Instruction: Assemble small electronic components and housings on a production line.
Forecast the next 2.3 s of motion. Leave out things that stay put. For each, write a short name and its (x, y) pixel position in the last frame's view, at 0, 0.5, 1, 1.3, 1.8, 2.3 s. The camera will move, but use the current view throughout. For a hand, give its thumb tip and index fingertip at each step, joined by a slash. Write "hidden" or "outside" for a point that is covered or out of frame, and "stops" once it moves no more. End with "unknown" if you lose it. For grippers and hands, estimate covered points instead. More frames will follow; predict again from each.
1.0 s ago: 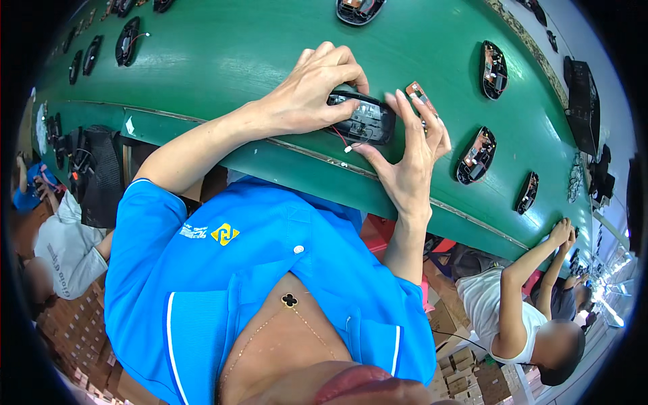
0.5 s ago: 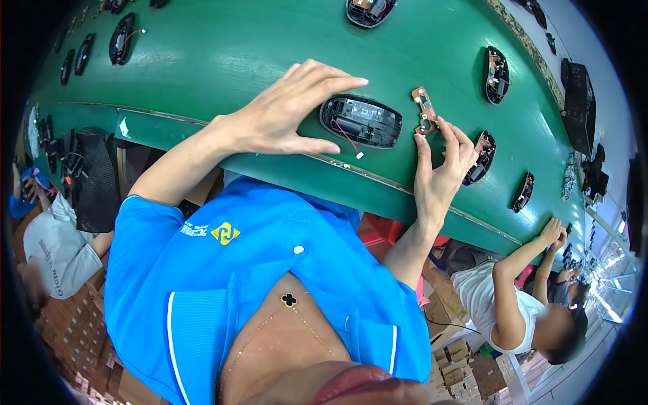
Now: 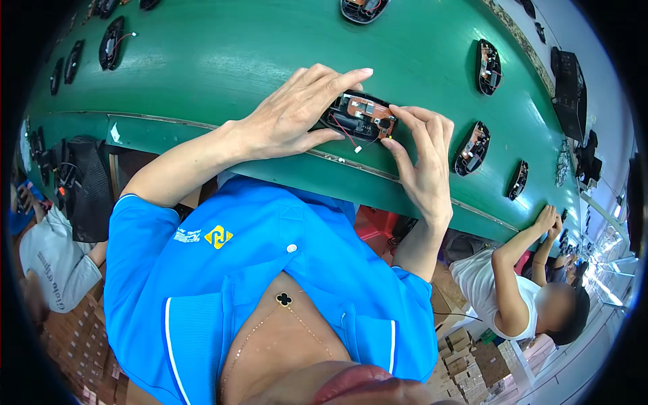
small brown circuit board: (369, 111) (366, 113) (352, 111) (352, 110) (354, 116) (361, 114)
left hand: (334, 134)/(373, 77) (340, 124)/(372, 73) (353, 102)/(369, 83) (354, 103)/(368, 88) (347, 100)/(370, 93) (364, 97)/(376, 87)
right hand: (387, 144)/(393, 110) (385, 145)/(389, 111) (378, 122)/(380, 83) (383, 112)/(387, 84) (363, 125)/(371, 127) (366, 122)/(377, 126)

